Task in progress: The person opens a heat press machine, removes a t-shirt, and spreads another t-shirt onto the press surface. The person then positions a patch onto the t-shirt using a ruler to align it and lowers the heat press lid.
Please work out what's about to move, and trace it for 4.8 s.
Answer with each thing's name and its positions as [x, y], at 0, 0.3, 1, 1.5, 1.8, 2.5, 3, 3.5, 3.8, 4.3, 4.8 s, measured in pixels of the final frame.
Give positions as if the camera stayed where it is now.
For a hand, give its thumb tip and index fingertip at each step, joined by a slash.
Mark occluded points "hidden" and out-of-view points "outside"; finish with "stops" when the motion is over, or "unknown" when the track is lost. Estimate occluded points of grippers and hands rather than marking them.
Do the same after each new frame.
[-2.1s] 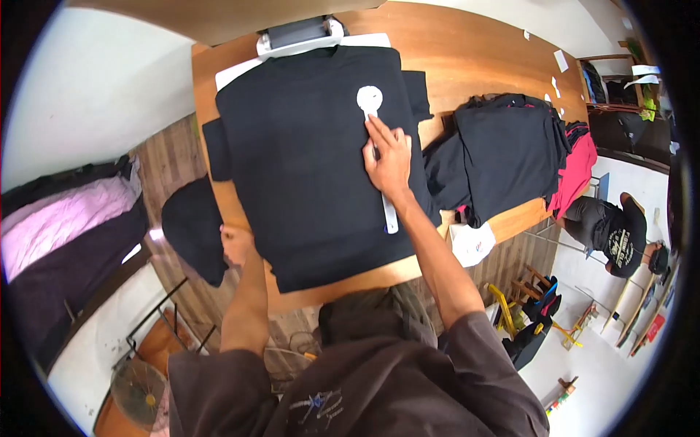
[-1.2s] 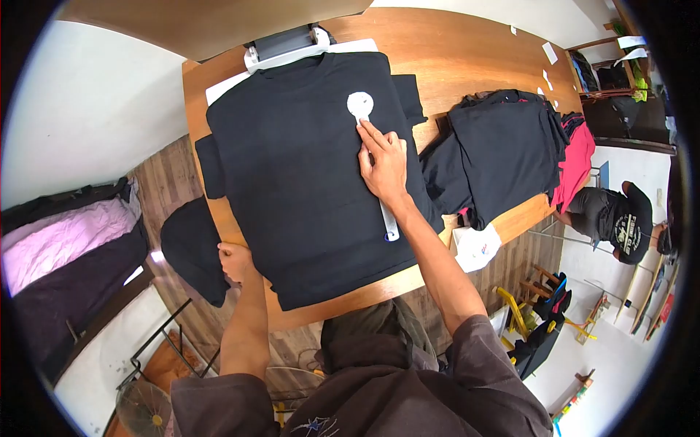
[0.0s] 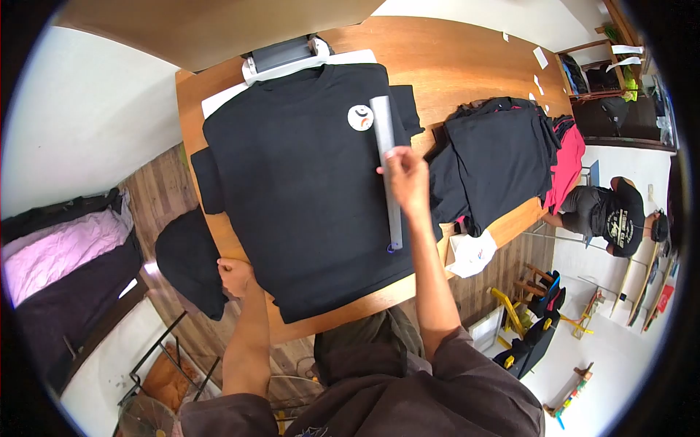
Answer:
metal ruler: [388, 173] [432, 131] [417, 116] [415, 113] [414, 112] [414, 111] [414, 115] [385, 169] [376, 168] [372, 171] [370, 173]
right hand: [389, 151]/[387, 153] [419, 124]/[428, 134] [388, 119]/[414, 120] [387, 118]/[414, 116] [387, 116]/[415, 115] [385, 117]/[415, 115] [390, 116]/[418, 117] [375, 167]/[385, 144] [371, 164]/[378, 146] [366, 169]/[373, 149] [367, 167]/[371, 150]

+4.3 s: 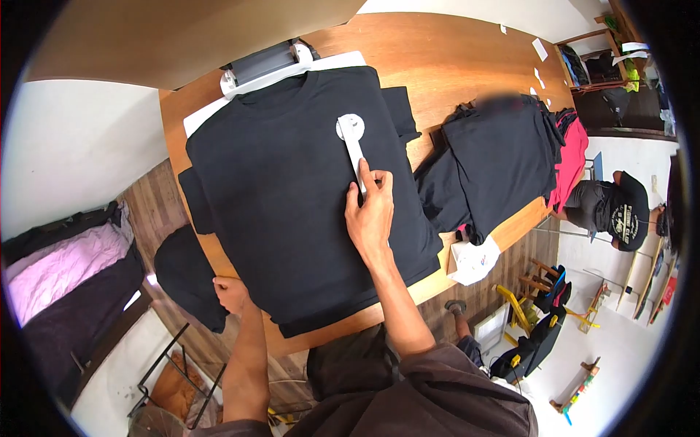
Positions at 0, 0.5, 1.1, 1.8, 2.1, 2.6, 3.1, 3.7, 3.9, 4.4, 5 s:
right hand: [356, 186]/[363, 163] [357, 183]/[361, 164] [357, 186]/[363, 164] [356, 177]/[362, 161] [357, 177]/[361, 162] [357, 176]/[362, 161] [355, 178]/[359, 164] [371, 111]/[382, 99] [380, 123]/[389, 108] [354, 178]/[359, 165] [360, 171]/[370, 163]

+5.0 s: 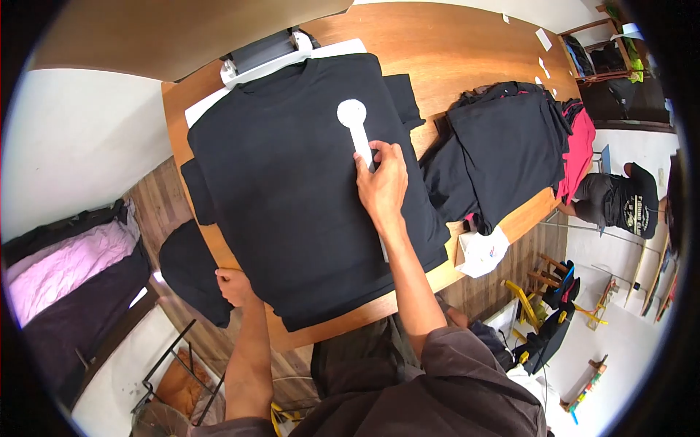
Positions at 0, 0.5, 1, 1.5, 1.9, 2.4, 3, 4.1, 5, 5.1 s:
metal ruler: [369, 177] [420, 150] [410, 109] [409, 106] [407, 105] [409, 102] [389, 109] [419, 103] stops
right hand: [362, 157]/[372, 148] [405, 133]/[407, 144] [373, 114]/[410, 114] [372, 112]/[409, 110] [372, 111]/[402, 105] [373, 125]/[386, 100] [362, 126]/[366, 98] [388, 109]/[401, 103] stops

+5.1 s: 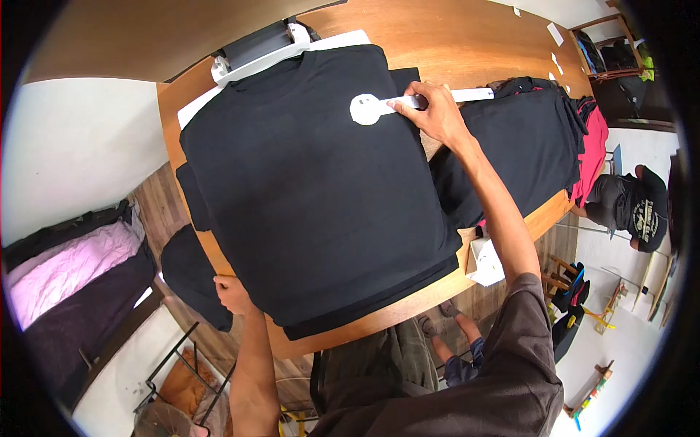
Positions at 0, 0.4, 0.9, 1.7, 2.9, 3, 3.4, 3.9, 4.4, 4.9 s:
left hand: [214, 277]/[221, 279] [214, 277]/[221, 280] [214, 278]/[221, 280] [383, 233]/[351, 196] [361, 126]/[360, 98] [362, 125]/[359, 99] [359, 122]/[357, 99] [358, 123]/[357, 100] [350, 117]/[356, 98] [351, 119]/[355, 101]

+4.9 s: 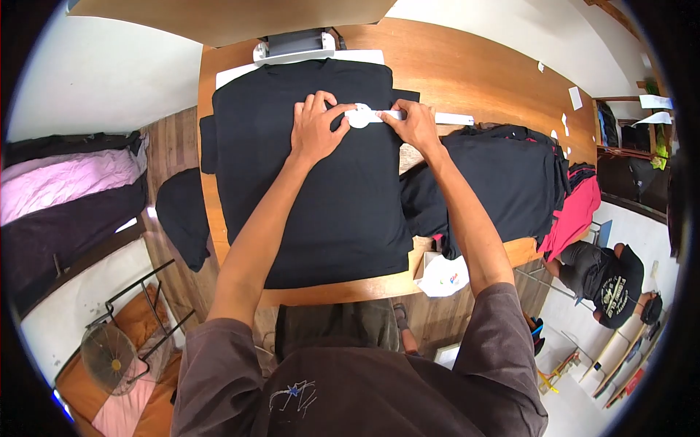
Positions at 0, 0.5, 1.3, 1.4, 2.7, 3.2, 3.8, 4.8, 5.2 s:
metal ruler: [412, 117] [402, 158] [351, 179] [351, 178] [354, 182] [355, 181] [356, 181] [412, 140] [414, 124]
right hand: [378, 116]/[395, 115] [378, 137]/[384, 130] [349, 153]/[361, 139] [349, 151]/[360, 137] [350, 156]/[362, 137] [351, 155]/[362, 136] [351, 156]/[362, 137] [400, 113]/[396, 123] [383, 118]/[402, 129]

